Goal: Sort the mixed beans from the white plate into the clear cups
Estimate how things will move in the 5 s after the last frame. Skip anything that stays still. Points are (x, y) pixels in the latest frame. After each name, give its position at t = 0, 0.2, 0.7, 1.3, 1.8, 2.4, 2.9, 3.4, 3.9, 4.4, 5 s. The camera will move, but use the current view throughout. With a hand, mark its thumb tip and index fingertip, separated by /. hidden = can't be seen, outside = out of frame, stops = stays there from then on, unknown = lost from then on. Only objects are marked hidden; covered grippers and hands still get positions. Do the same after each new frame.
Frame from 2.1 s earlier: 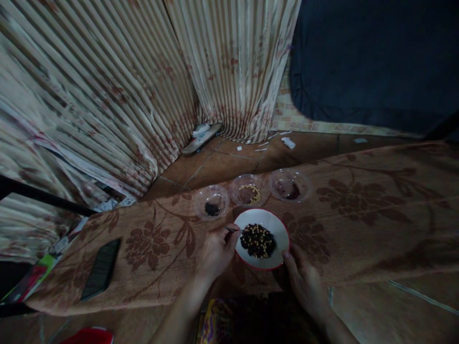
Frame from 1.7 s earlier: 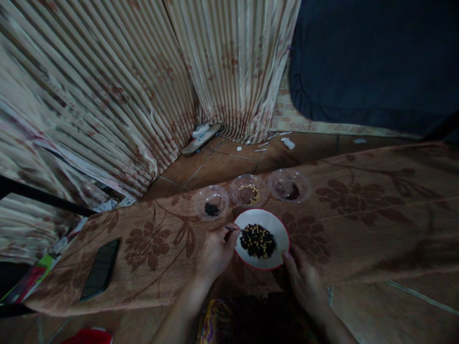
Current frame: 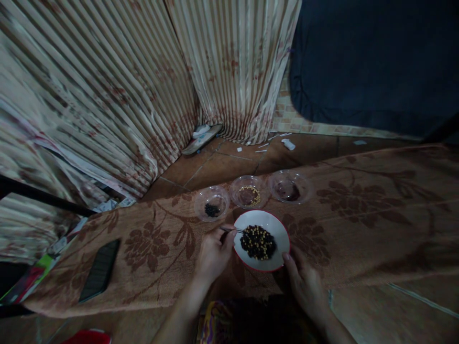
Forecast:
metal tweezers: (231, 230) (225, 225) (196, 213) (234, 232) stops
left hand: (235, 232)/(238, 233) (228, 227)/(230, 227) (203, 213)/(204, 213) (240, 235)/(243, 233) stops

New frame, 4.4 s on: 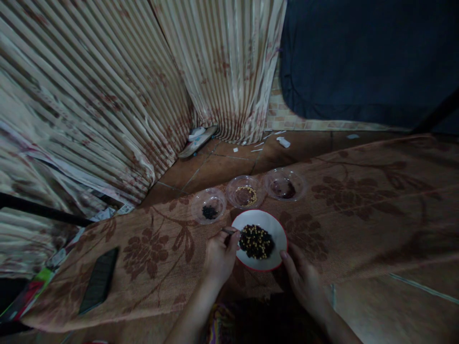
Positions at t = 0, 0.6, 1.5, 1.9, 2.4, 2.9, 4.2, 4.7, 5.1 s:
metal tweezers: (231, 232) (231, 233) (228, 230) (194, 217) (195, 224) (286, 279) (282, 237) (296, 246) (294, 247)
left hand: (238, 233)/(240, 235) (239, 233)/(242, 234) (233, 231)/(234, 231) (202, 217)/(205, 221) (200, 225)/(204, 221) (272, 285)/(281, 265) (236, 249)/(242, 242) stops
right hand: (282, 253)/(278, 242) (282, 252)/(279, 243) (282, 253)/(279, 243) (282, 253)/(280, 246) (292, 254)/(293, 243) unknown

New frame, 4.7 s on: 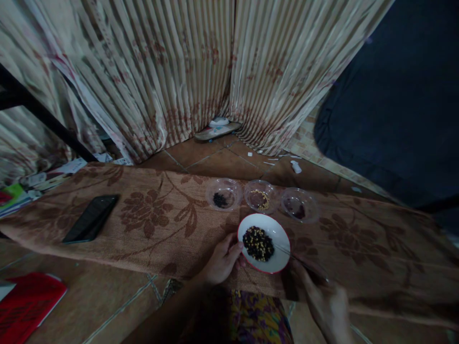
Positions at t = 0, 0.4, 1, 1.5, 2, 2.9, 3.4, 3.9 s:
metal tweezers: (299, 260) (296, 260) (296, 264) (300, 265) (251, 203) (313, 275) (288, 280) (269, 273)
right hand: (296, 264)/(293, 258) (292, 263)/(288, 257) (292, 266)/(289, 259) (296, 267)/(292, 260) (248, 204)/(246, 201) (308, 272)/(307, 270) (278, 279)/(274, 269) (268, 277)/(260, 266)

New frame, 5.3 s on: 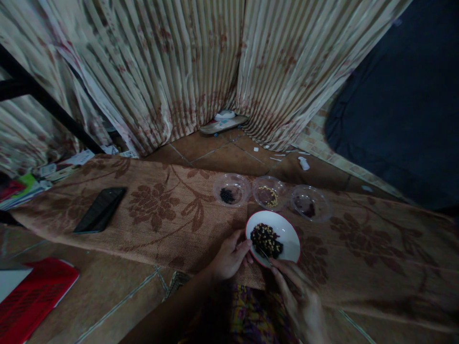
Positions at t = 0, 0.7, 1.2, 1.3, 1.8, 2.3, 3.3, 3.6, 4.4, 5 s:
metal tweezers: (277, 269) (282, 221) (291, 231) (298, 251) (298, 274) (287, 266) (293, 270) (294, 259) (292, 228) (312, 276)
right hand: (275, 272)/(268, 263) (271, 217)/(268, 212) (280, 229)/(281, 224) (287, 246)/(288, 241) (284, 270)/(280, 263) (280, 263)/(276, 259) (285, 263)/(279, 265) (294, 257)/(288, 256) (284, 225)/(286, 222) (302, 272)/(297, 264)

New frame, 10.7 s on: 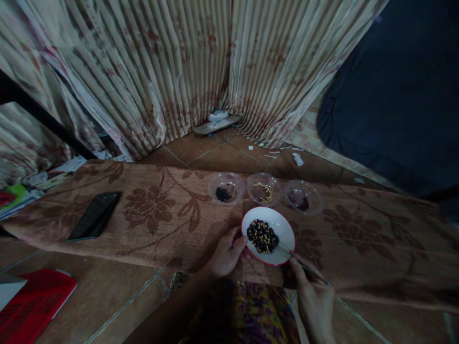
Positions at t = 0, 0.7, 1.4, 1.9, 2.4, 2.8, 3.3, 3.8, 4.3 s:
metal tweezers: (299, 262) (259, 197) (310, 254) (310, 261) (305, 263) (305, 264) (299, 261) (298, 259) (294, 242)
right hand: (292, 257)/(290, 255) (250, 195)/(248, 196) (306, 254)/(305, 251) (305, 259)/(303, 258) (296, 260)/(296, 255) (298, 262)/(296, 257) (291, 257)/(289, 253) (292, 259)/(289, 254) (286, 240)/(283, 237)

